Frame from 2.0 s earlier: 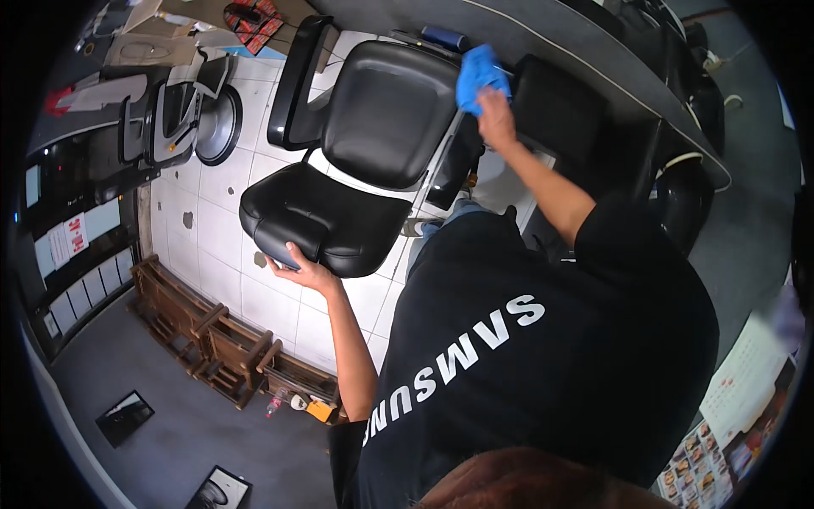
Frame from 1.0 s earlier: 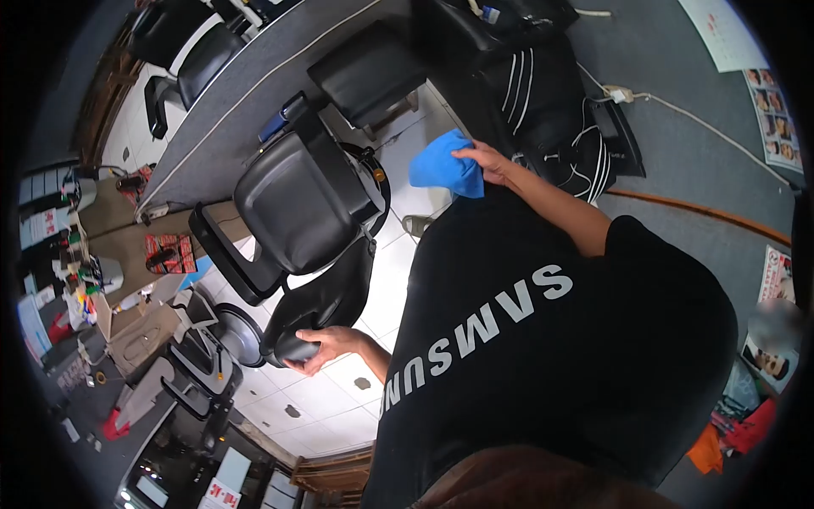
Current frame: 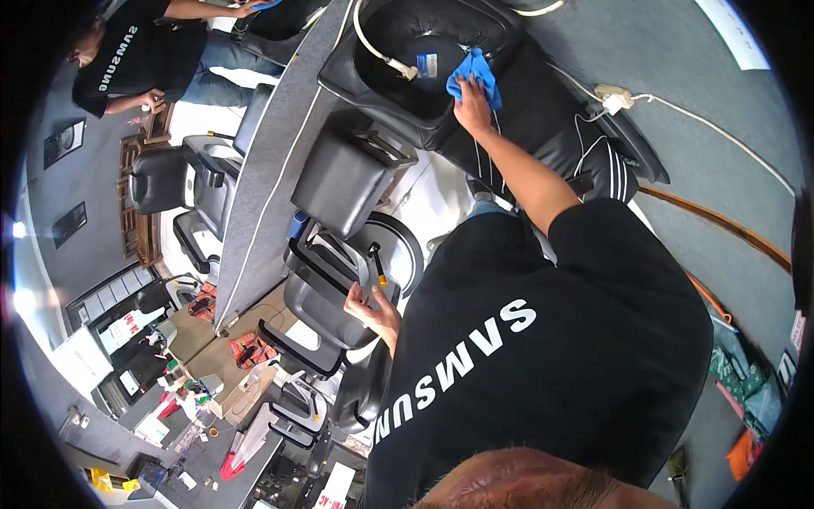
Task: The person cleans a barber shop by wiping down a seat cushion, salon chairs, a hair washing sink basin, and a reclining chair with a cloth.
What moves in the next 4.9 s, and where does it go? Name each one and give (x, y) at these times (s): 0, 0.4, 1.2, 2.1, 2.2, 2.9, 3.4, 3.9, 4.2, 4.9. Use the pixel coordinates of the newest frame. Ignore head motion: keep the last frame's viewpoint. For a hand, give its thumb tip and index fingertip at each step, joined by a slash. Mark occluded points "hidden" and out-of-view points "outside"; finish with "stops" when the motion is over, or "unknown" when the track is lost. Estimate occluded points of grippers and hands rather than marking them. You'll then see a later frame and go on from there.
blue cleaning cloth: (474, 76) (492, 58) (469, 179) (488, 227) (488, 228) (478, 204) (483, 196) (480, 195) (478, 195) (477, 172)
blue and white Pantene sachet: (427, 65) (427, 65) (427, 65) (435, 81) (437, 84) (432, 20) outside outside outside (422, 68)
left hand: (374, 287)/(356, 284) (377, 261)/(358, 257) (413, 103)/(411, 92) (422, 73)/(426, 63) (421, 73)/(424, 67) (421, 19)/(413, 17) outside outside outside (415, 71)/(411, 67)
right hand: (457, 94)/(458, 75) (496, 53)/(502, 43) (479, 172)/(483, 165) (492, 230)/(502, 234) (492, 231)/(503, 235) (483, 207)/(496, 207) (487, 198)/(501, 199) (484, 197)/(494, 197) (483, 198)/(494, 198) (478, 176)/(498, 175)

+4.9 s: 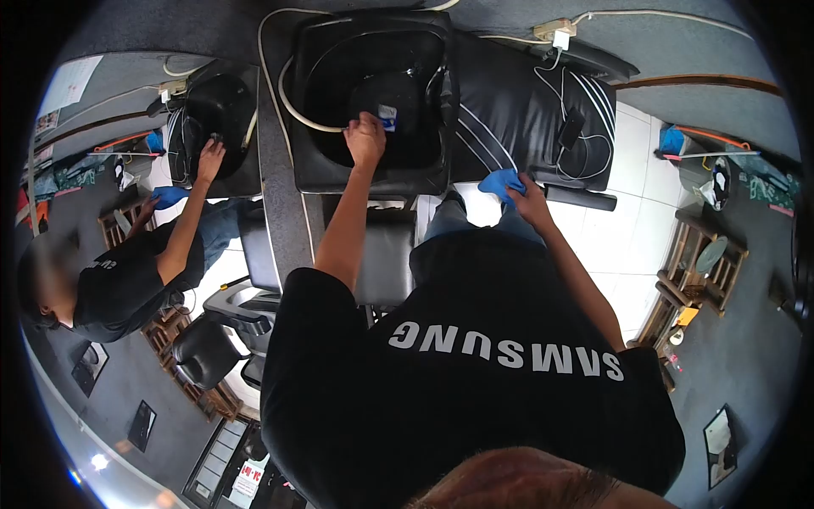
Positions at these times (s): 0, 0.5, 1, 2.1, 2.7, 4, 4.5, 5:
blue cleaning cloth: (501, 185) (503, 183) (505, 189) (440, 105) stops
blue and white Pantene sachet: (387, 118) (397, 122) (321, 48) stops
cream sprayer head with hose: (348, 130) (348, 130) (348, 130) (364, 129) (381, 108) stops
left hand: (382, 125)/(376, 123) (383, 123)/(375, 124) (316, 56)/(320, 57) (375, 143)/(360, 126) (392, 114)/(372, 116) (389, 101)/(373, 107) stops
right hand: (507, 189)/(518, 174) (508, 187)/(518, 172) (509, 193)/(520, 178) (436, 132)/(426, 115) (431, 134)/(424, 119) stops

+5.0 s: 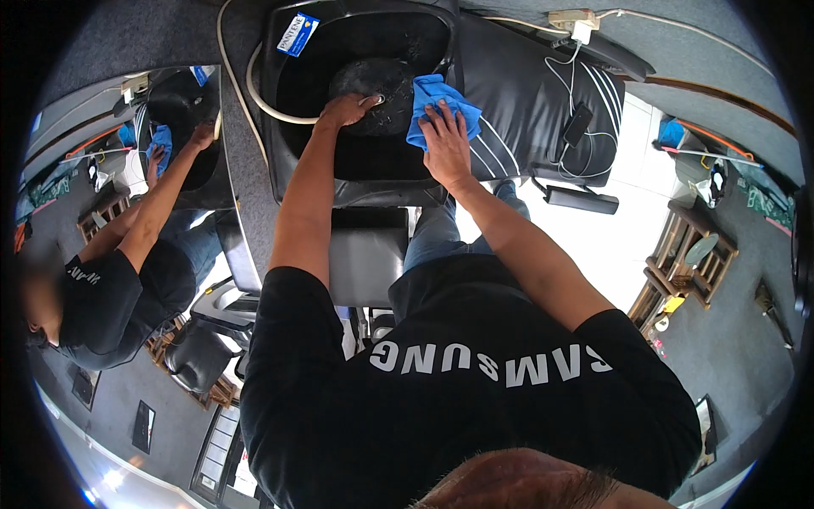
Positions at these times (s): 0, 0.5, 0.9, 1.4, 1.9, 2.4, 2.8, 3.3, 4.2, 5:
blue cleaning cloth: (441, 109) (435, 80) (438, 114) (426, 195) (363, 191) (290, 152) (296, 179) (318, 199) (278, 174) (343, 183)
left hand: (381, 98)/(362, 100) (379, 108)/(366, 97) (422, 142)/(413, 132) (411, 199)/(398, 198) (362, 190)/(340, 175) (285, 156)/(273, 156) (291, 174)/(280, 177) (308, 197)/(297, 197) (278, 172)/(271, 174) (364, 246)/(335, 239)
right hand: (430, 146)/(422, 121) (450, 97)/(448, 73) (444, 136)/(441, 119) (475, 172)/(474, 165) (468, 191)/(468, 191) (501, 184)/(497, 181) (507, 201)/(504, 197) (505, 188)/(498, 187) (506, 195)/(502, 194) (330, 189)/(329, 169)

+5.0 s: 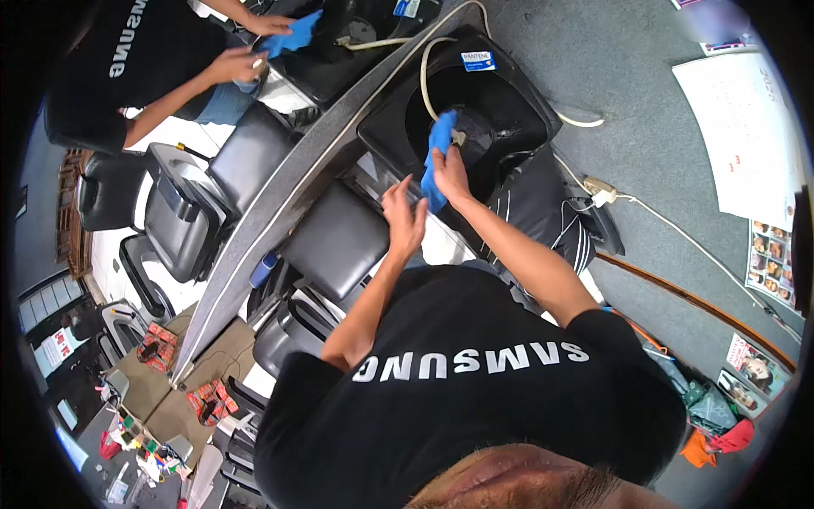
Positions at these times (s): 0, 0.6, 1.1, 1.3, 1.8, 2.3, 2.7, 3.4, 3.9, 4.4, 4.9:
blue cleaning cloth: (439, 157) (443, 200) (560, 154) (546, 120) (527, 94) (513, 67) (544, 104) (472, 50) (498, 56) (483, 39) (491, 42)
left hand: (423, 203)/(408, 181) (379, 245)/(369, 235) (413, 137)/(368, 154) stops
right hand: (431, 151)/(437, 142) (450, 212)/(435, 196) (561, 148)/(563, 153) (545, 122)/(555, 116) (523, 101)/(522, 84) (517, 75)/(519, 63) (544, 112)/(550, 104) (470, 54)/(472, 45) (493, 57)/(500, 52) (483, 51)/(490, 42) (486, 47)/(490, 50)

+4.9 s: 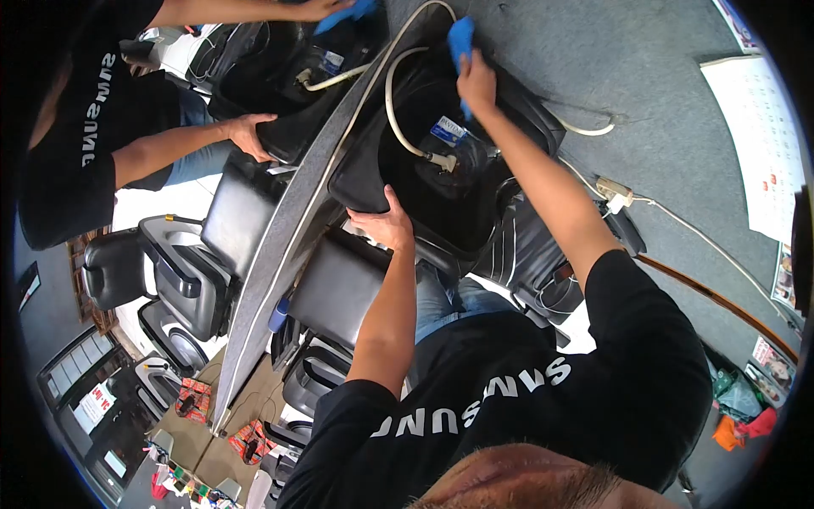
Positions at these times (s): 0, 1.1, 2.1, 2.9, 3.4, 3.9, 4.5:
blue cleaning cloth: (462, 51) (438, 248) (447, 293) (320, 191) (356, 211) (428, 259) (487, 270)
left hand: (390, 186)/(349, 210) (365, 209)/(346, 207) (411, 318)/(394, 304) (335, 198)/(335, 195) (357, 214)/(355, 219) (431, 259)/(420, 252) (478, 269)/(469, 265)
right hand: (457, 59)/(463, 61) (448, 254)/(441, 241) (452, 297)/(442, 290) (527, 337)/(526, 336) (527, 327)/(522, 324) (521, 364)/(522, 358) (543, 351)/(538, 345)

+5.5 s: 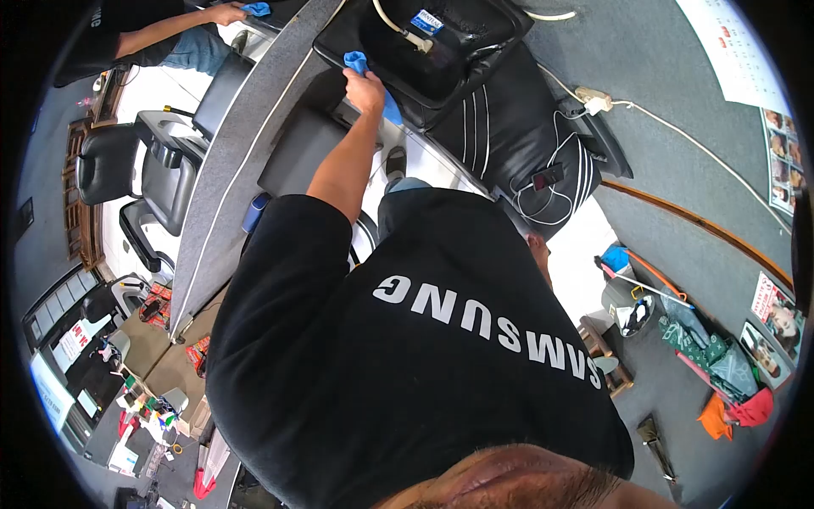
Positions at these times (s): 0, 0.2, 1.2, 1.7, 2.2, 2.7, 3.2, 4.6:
blue cleaning cloth: (364, 73) (427, 104) (453, 157) (461, 161) (469, 103) (488, 91) (519, 63) (515, 119)
left hand: (371, 76)/(358, 77) (435, 113)/(422, 106) (455, 140)/(457, 141) (436, 144)/(445, 136) (393, 44)/(382, 36) (391, 48)/(383, 41) stops
right hand: (528, 235)/(526, 234) (519, 252)/(515, 252) (474, 169)/(472, 172) (486, 162)/(477, 162) (449, 93)/(471, 95) (469, 91)/(477, 97) (511, 60)/(503, 67) (491, 109)/(517, 107)

